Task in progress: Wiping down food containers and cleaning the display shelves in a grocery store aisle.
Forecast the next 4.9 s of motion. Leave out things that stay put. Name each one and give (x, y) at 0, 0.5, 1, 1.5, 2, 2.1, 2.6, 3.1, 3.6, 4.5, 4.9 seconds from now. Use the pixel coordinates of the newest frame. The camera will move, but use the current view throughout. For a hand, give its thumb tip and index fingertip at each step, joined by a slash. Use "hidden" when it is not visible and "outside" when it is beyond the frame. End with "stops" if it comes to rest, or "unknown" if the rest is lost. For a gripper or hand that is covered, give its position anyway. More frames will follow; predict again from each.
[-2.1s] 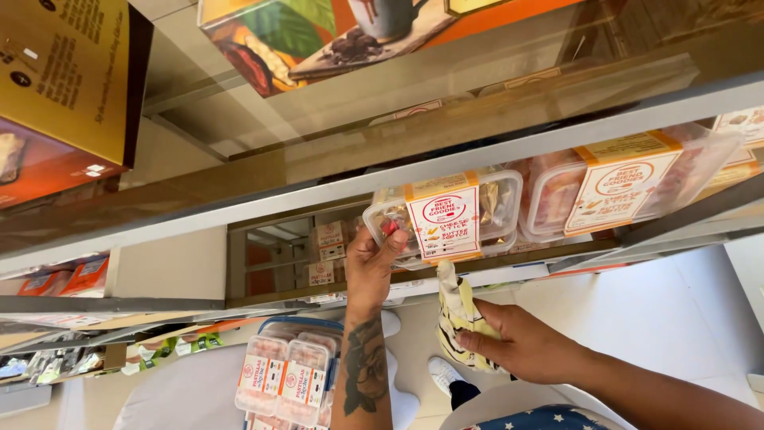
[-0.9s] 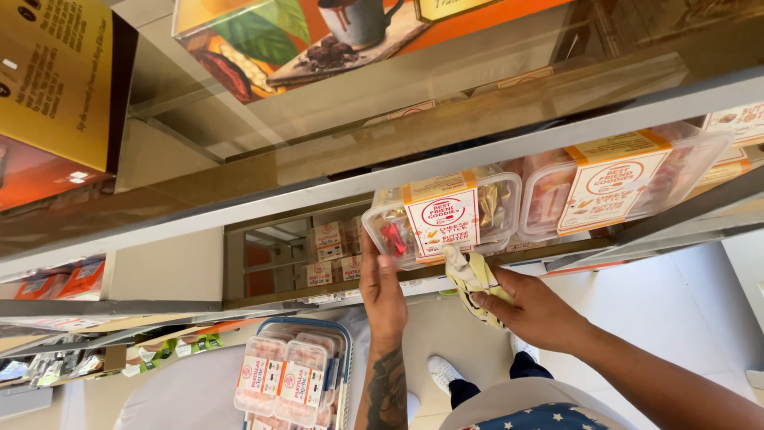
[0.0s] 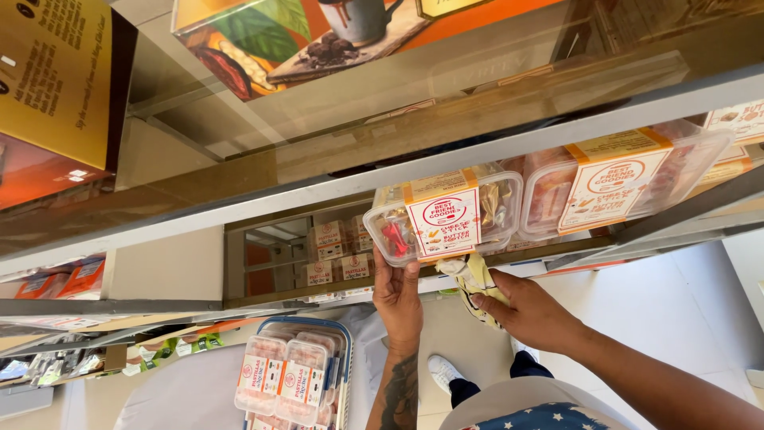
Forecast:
yellow patterned cloth: (475, 287) (473, 293) (481, 295) (493, 277) (399, 283) (374, 282) (305, 298) (338, 292) (454, 271) (503, 262) (409, 285)
left hand: (415, 268)/(376, 247) (420, 267)/(386, 239) (397, 272)/(376, 242) (445, 302)/(431, 286) (411, 322)/(393, 292) (395, 327)/(374, 296) (302, 335)/(285, 308) (337, 334)/(320, 307) (482, 314)/(454, 285) (502, 297)/(503, 272) (412, 321)/(405, 297)
right hand: (481, 299)/(477, 296) (477, 310)/(474, 296) (484, 310)/(483, 301) (516, 293)/(498, 262) (428, 309)/(405, 284) (407, 315)/(383, 290) (309, 326)/(288, 307) (344, 320)/(321, 302) (480, 302)/(456, 278) (518, 290)/(499, 270) (429, 314)/(405, 296)

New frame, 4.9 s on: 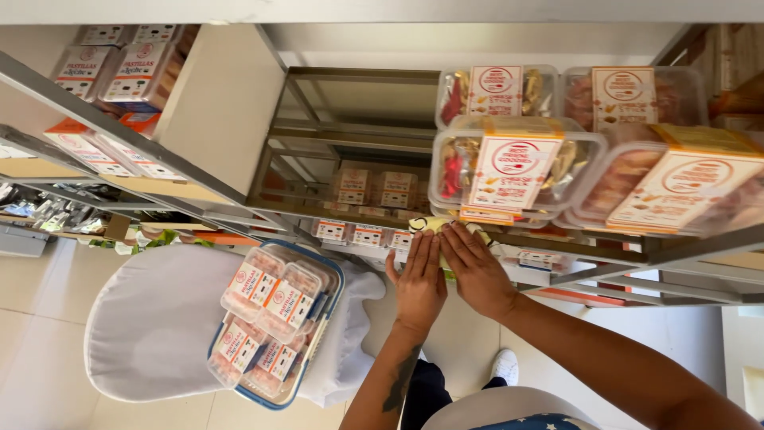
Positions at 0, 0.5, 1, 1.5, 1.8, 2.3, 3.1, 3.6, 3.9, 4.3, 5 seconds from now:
yellow patterned cloth: (444, 227) (369, 212) (341, 214) (313, 209) (292, 189) (279, 188) (371, 172) (338, 162) (353, 195) (310, 170) (369, 199)
left hand: (435, 261)/(440, 235) (351, 240)/(353, 216) (333, 247)/(325, 218) (307, 245)/(297, 216) (285, 230)/(270, 199) (266, 221)/(256, 195) (353, 204)/(355, 178) (324, 199)/(320, 170) (338, 233)/(335, 202) (298, 206)/(291, 178) (353, 236)/(349, 201)
right hand: (452, 262)/(437, 236) (366, 243)/(354, 216) (352, 250)/(331, 219) (329, 250)/(307, 214) (310, 241)/(281, 197) (291, 232)/(263, 194) (370, 214)/(361, 177) (331, 201)/(324, 167) (355, 242)/(339, 201) (301, 208)/(294, 174) (366, 246)/(353, 203)

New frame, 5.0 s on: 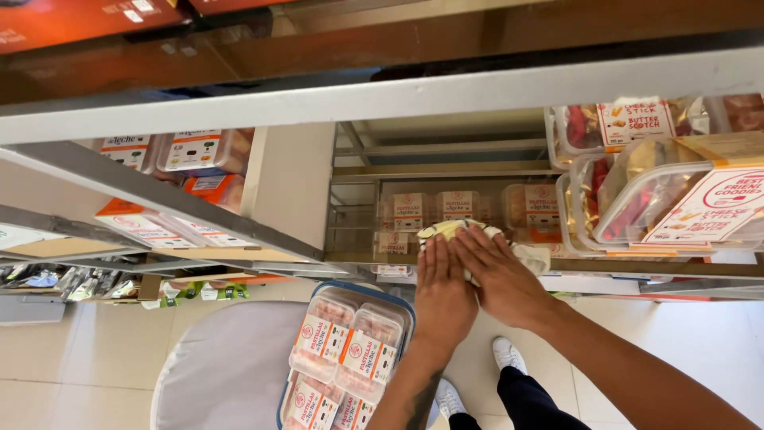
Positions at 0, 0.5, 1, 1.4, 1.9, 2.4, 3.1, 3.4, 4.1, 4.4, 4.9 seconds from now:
yellow patterned cloth: (468, 234) (429, 180) (435, 241) (381, 237) (379, 234) (466, 244) (363, 190) (366, 190) (477, 229) (445, 185) (448, 199)
left hand: (458, 278)/(448, 240) (414, 221)/(408, 190) (426, 286)/(407, 254) (373, 285)/(360, 252) (368, 275)/(355, 246) (461, 291)/(447, 258) (359, 228)/(341, 201) (358, 231)/(341, 203) (461, 273)/(454, 238) (431, 227)/(427, 195) (435, 239)/(427, 207)
right hand: (469, 287)/(449, 241) (425, 228)/(410, 185) (445, 282)/(415, 248) (404, 280)/(366, 247) (397, 275)/(359, 243) (491, 289)/(456, 254) (372, 230)/(345, 198) (376, 234)/(347, 201) (486, 277)/(460, 234) (454, 231)/(432, 193) (460, 246)/(434, 205)

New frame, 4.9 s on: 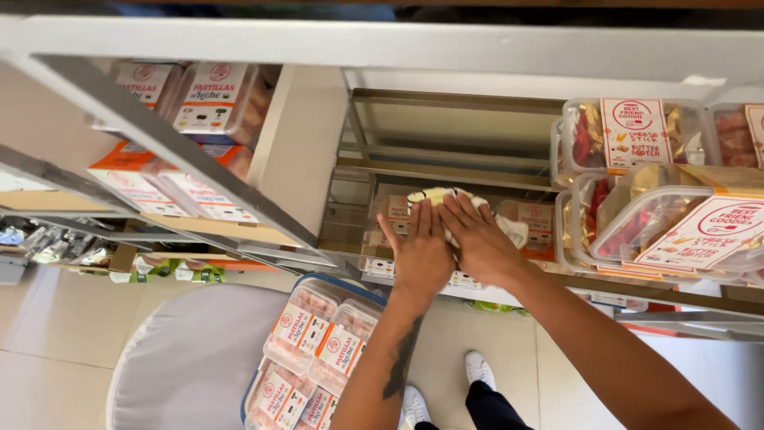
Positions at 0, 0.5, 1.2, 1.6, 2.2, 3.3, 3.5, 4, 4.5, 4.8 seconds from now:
yellow patterned cloth: (456, 203) (411, 232) (361, 168) (406, 213) (464, 196) (444, 205) (391, 190) (426, 231) (389, 167) (376, 205)
left hand: (438, 240)/(434, 208) (402, 277)/(396, 241) (361, 200)/(353, 176) (403, 248)/(393, 218) (459, 237)/(456, 205) (447, 247)/(432, 216) (399, 230)/(383, 204) (428, 273)/(411, 239) (389, 206)/(382, 179) (375, 245)/(364, 214)
right hand: (460, 252)/(439, 207) (429, 281)/(407, 240) (379, 209)/(358, 175) (433, 260)/(405, 219) (477, 250)/(468, 206) (458, 249)/(444, 212) (415, 232)/(395, 197) (452, 275)/(425, 235) (417, 206)/(390, 173) (413, 244)/(373, 210)

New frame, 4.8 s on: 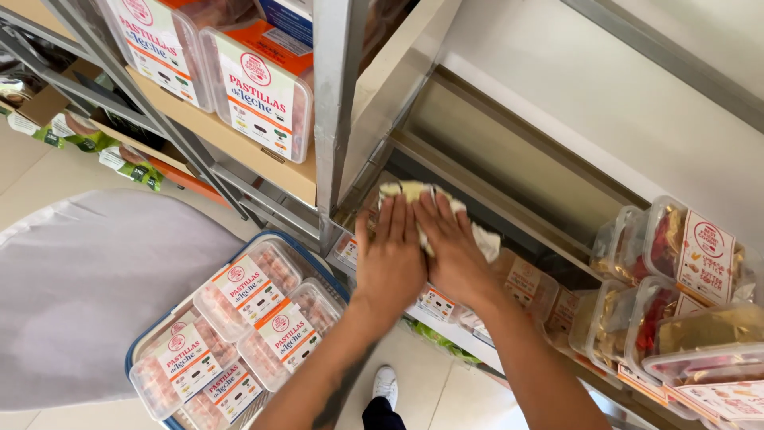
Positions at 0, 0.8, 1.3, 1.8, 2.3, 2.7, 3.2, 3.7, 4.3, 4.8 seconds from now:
yellow patterned cloth: (427, 201) (404, 177) (452, 253) (505, 203) (509, 259) (483, 184) (508, 261) (484, 185) (532, 261) (412, 225)
left hand: (410, 246)/(413, 205) (393, 220)/(391, 181) (436, 297)/(442, 254) (488, 247)/(486, 209) (495, 299)/(494, 257) (460, 227)/(463, 193) (484, 300)/(493, 258) (461, 222)/(469, 188) (508, 299)/(512, 258) (390, 265)/(394, 222)
right hand: (442, 260)/(419, 205) (419, 230)/(398, 182) (451, 314)/(441, 256) (492, 253)/(495, 207) (490, 309)/(497, 258) (473, 240)/(468, 187) (483, 319)/(494, 260) (468, 239)/(473, 186) (501, 311)/(515, 261) (403, 274)/(397, 221)

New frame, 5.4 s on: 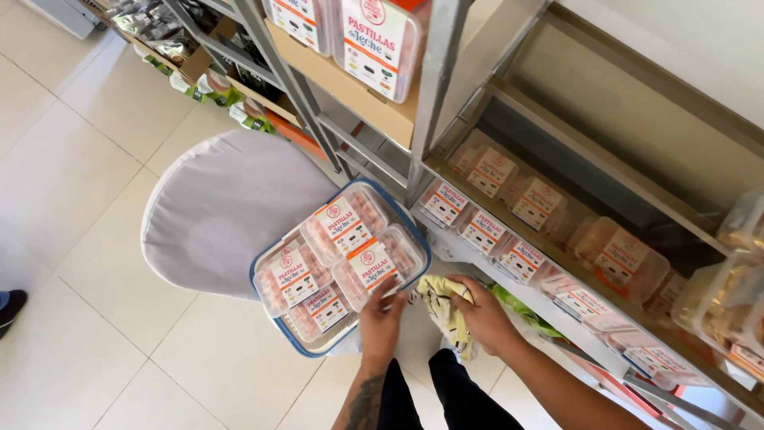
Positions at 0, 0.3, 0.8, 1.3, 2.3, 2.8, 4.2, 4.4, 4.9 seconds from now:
yellow patterned cloth: (444, 308) (420, 254) (414, 247) (460, 291) (476, 282) (473, 304) (620, 328) (647, 333) (619, 303)
clear Pastillas de Leche container: (377, 268) (375, 263) (382, 263) (407, 314) (421, 330) (419, 352) (520, 290) (547, 270) (550, 237)
left hand: (407, 296)/(396, 277) (355, 293)/(342, 285) (357, 289)/(352, 282) (374, 323)/(378, 305) (385, 354)/(381, 310) (379, 363)/(381, 311) (476, 314)/(474, 268) (495, 267)/(492, 248) (514, 229)/(503, 220)
right hand: (455, 295)/(445, 276) (425, 264)/(425, 246) (422, 257)/(420, 234) (471, 309)/(464, 279) (482, 308)/(474, 273) (485, 330)/(465, 313) (620, 320)/(612, 306) (656, 320)/(651, 316) (630, 339)/(644, 302)

